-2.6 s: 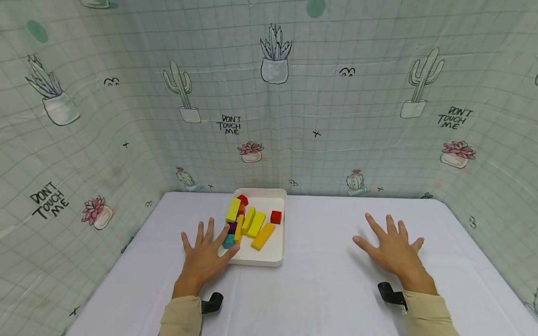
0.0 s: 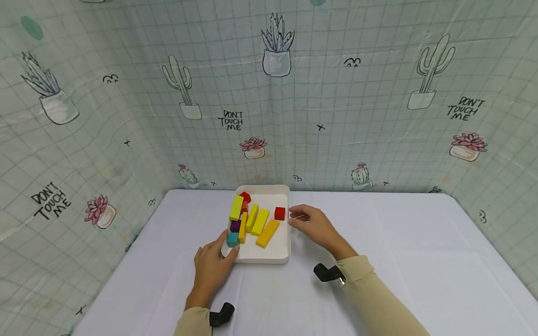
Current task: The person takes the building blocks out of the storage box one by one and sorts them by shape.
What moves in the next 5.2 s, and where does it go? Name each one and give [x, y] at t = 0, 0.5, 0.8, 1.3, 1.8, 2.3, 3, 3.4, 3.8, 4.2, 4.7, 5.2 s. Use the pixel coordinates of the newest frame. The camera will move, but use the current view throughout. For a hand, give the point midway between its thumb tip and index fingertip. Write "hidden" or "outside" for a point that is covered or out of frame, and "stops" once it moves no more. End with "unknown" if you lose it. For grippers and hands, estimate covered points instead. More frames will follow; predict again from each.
orange-yellow rectangular block: [267, 233] [267, 233] [267, 233] [267, 233] [266, 234] [265, 235] [265, 238] [264, 239] [262, 239] [262, 238] [263, 231] [273, 223]
right hand: [291, 214] [276, 216] [271, 217] [270, 221] [267, 226] [268, 230] [272, 232] [271, 234] [272, 234] [274, 235] [272, 229] [278, 218]

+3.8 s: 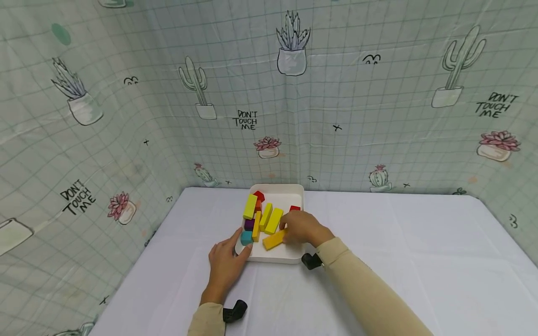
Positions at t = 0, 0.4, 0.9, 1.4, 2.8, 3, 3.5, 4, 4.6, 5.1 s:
orange-yellow rectangular block: [276, 239] [276, 238] [277, 231] [288, 223] [317, 224] [324, 225] [336, 230] [335, 227] [331, 222] [326, 222]
right hand: [285, 234] [287, 235] [286, 230] [291, 219] [321, 209] [326, 208] [341, 215] [343, 213] [336, 209] [333, 209]

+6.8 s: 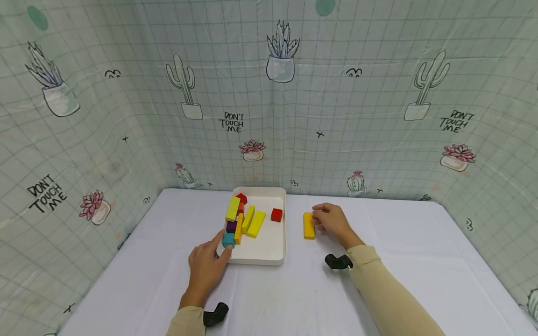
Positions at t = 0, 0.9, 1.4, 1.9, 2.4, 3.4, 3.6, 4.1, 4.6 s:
right hand: [315, 209] [292, 205] [276, 204] [267, 213] [266, 213] [262, 216] stops

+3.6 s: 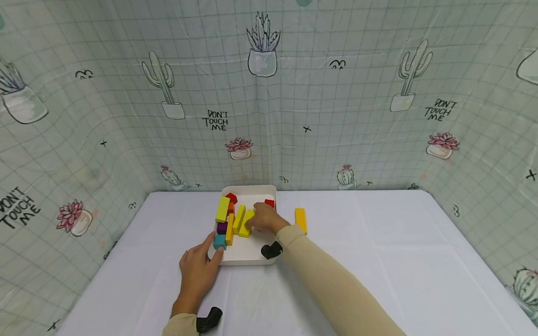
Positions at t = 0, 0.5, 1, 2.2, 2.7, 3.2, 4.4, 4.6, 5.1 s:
yellow rectangular block: [246, 223] [247, 226] [247, 225] [247, 214] [253, 211] [259, 209] [279, 209] [285, 208] [295, 210]
right hand: [253, 215] [252, 219] [252, 218] [252, 205] [258, 201] [265, 200] [285, 199] [290, 199] [300, 201]

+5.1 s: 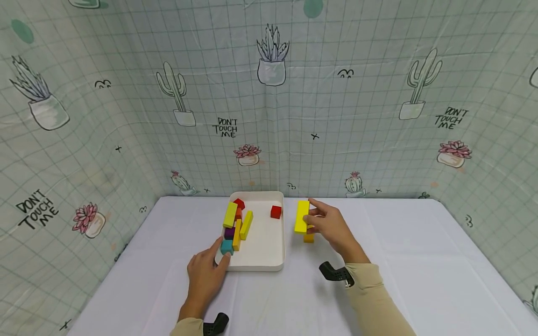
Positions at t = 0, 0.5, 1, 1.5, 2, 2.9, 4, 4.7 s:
yellow rectangular block: [302, 217] [311, 216] [316, 220] [319, 223] [319, 227] stops
right hand: [307, 207] [317, 206] [322, 210] [324, 213] [323, 217] stops

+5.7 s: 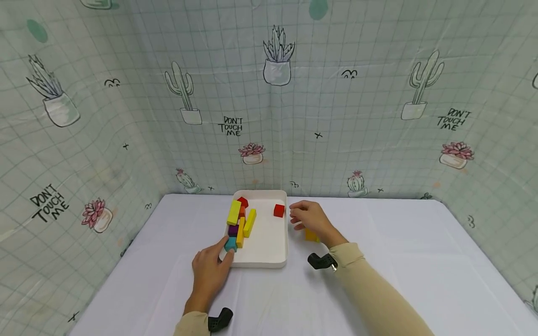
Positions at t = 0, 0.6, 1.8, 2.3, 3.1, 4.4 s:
right hand: [292, 208] [276, 207] [259, 214] [255, 216] stops

